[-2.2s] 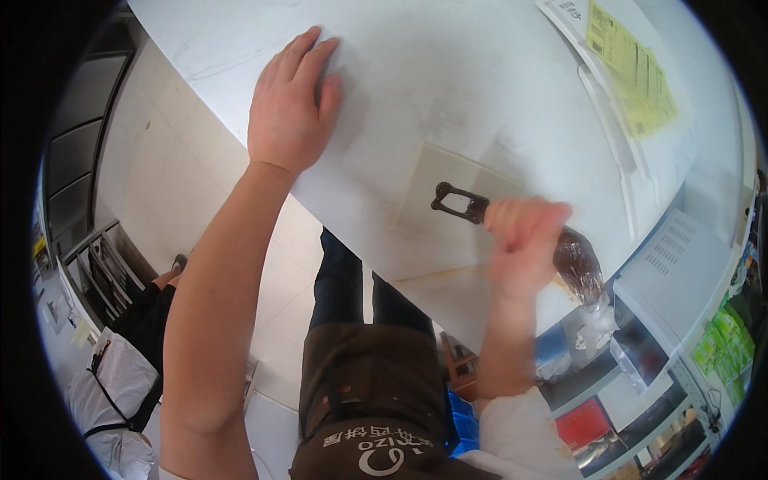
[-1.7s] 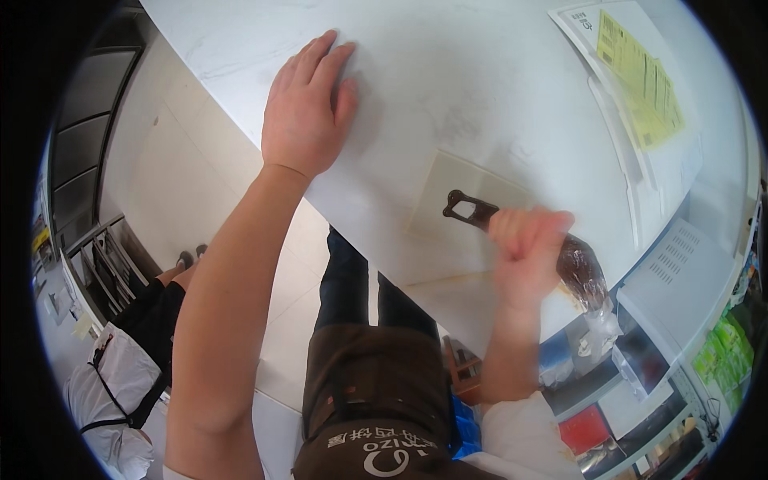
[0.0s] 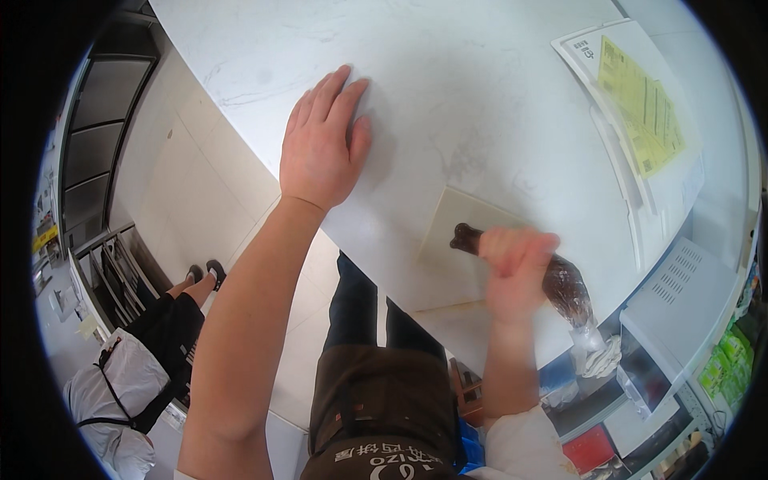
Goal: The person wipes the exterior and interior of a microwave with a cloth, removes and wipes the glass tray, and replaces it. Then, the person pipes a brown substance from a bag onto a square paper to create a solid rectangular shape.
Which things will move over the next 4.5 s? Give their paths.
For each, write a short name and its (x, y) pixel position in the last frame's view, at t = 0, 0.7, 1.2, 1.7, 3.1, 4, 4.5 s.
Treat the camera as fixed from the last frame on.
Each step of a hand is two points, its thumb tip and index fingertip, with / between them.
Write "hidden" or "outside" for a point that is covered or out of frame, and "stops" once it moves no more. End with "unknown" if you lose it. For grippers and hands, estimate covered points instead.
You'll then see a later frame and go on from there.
piping bag of chocolate: (560, 281) (553, 277) (548, 264) (540, 270) (569, 257) (588, 278) (588, 282)
right hand: (555, 240)/(513, 271) (549, 237)/(506, 267) (540, 218)/(498, 254) (520, 229)/(485, 263) (569, 210)/(528, 250) (587, 236)/(549, 268) (592, 244)/(553, 274)

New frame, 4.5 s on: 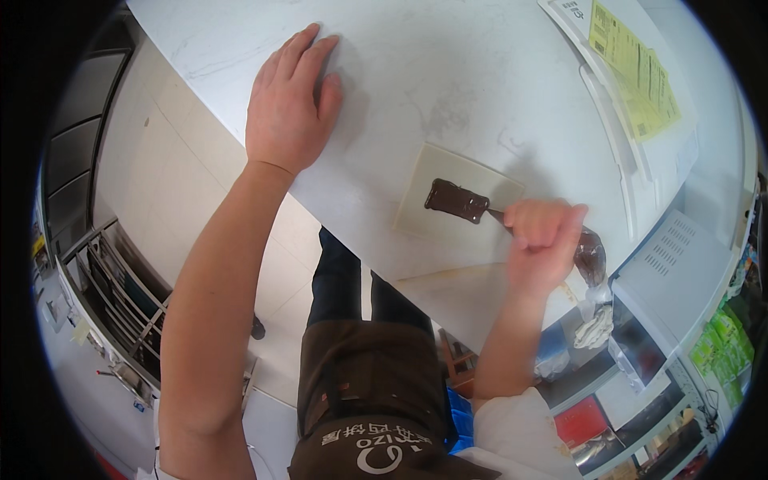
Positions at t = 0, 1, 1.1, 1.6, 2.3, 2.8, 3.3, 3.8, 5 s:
piping bag of chocolate: (586, 248) (580, 250) (574, 249) (542, 243) (519, 236) (552, 252) (558, 266) (568, 275) (576, 270)
right hand: (590, 209)/(549, 240) (579, 213)/(538, 246) (574, 213)/(532, 246) (526, 199)/(493, 240) (587, 216)/(567, 250) (553, 208)/(506, 245) (565, 225)/(516, 254) (572, 239)/(526, 260) (578, 229)/(539, 259)

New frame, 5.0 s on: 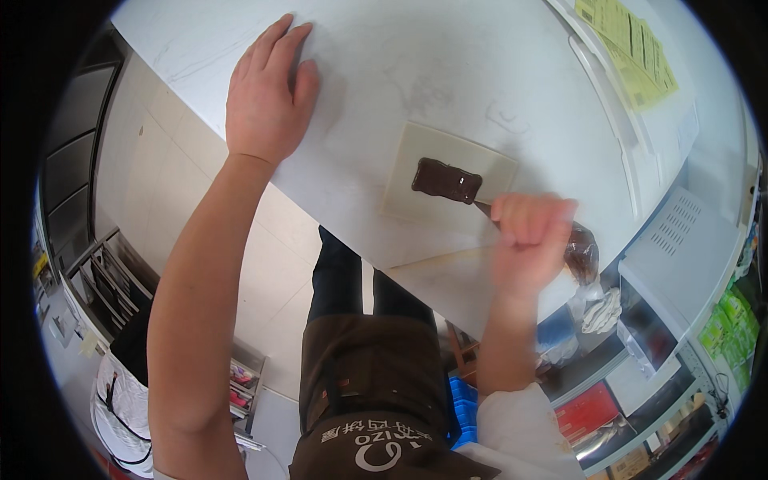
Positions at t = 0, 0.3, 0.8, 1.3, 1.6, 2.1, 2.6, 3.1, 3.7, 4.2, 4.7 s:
piping bag of chocolate: (578, 247) (582, 243) (577, 221) (563, 206) (580, 221) (589, 233) (526, 205) (506, 249) (490, 304) (509, 355) (463, 399)
left hand: (303, 61)/(307, 27) (305, 64)/(309, 29) (307, 61)/(310, 27) (310, 64)/(313, 30) (309, 65)/(312, 30) (311, 61)/(313, 28) (314, 64)/(315, 30) (305, 95)/(311, 72) (446, 284)/(455, 282) (436, 290)/(423, 292) (423, 319)/(428, 317)
right hand: (578, 202)/(538, 237) (583, 198)/(544, 234) (571, 167)/(543, 206) (555, 152)/(522, 194) (577, 167)/(542, 206) (592, 184)/(553, 217) (583, 182)/(573, 214) (562, 228)/(549, 256) (543, 270)/(522, 298) (475, 329)/(476, 333) (433, 361)/(439, 360)

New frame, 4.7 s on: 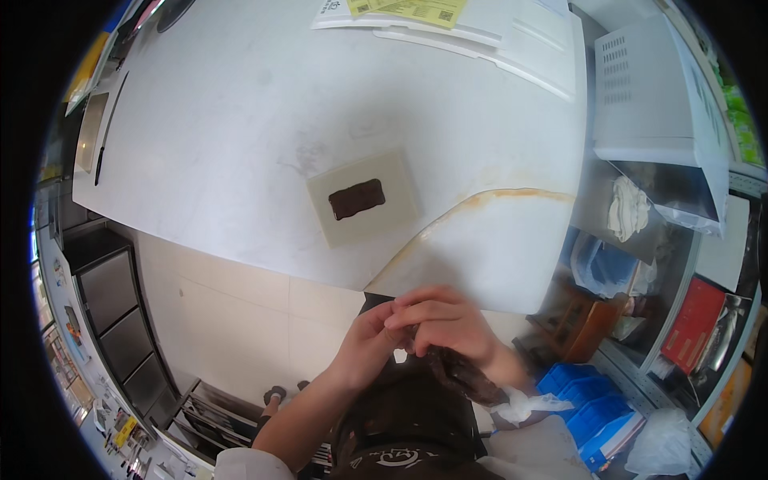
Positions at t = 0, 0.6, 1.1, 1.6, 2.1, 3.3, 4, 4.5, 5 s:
piping bag of chocolate: (462, 372) (529, 268) (529, 125) stops
white cloth: (628, 209) (628, 209) (619, 194) (566, 278) (436, 326) (604, 244) (562, 200) (645, 250) (591, 234)
left hand: (404, 316)/(416, 314) (437, 344)/(454, 304) (442, 351)/(438, 308) (471, 355)/(480, 312) (409, 341)/(400, 325) (343, 328)/(342, 306) (445, 276)/(452, 264) (445, 284)/(450, 268) (447, 285)/(452, 266)
right hand: (419, 347)/(427, 345) (474, 287)/(476, 270) (616, 203)/(633, 184) (575, 295)/(580, 272) (456, 355)/(451, 337) (609, 269)/(608, 249) (566, 226)/(572, 197) (650, 262)/(659, 244) (593, 258)/(595, 234)

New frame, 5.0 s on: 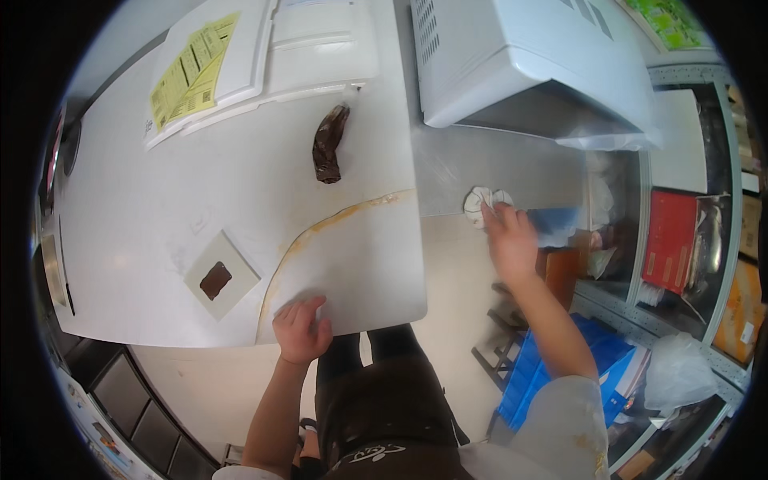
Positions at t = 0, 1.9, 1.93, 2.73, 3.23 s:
white cloth: (485, 204) (502, 158) (512, 159) (478, 168) (427, 158)
right hand: (490, 232)/(481, 206) (502, 165)/(507, 147) (515, 164)/(520, 149) (478, 169)/(480, 151) (437, 155)/(432, 126)

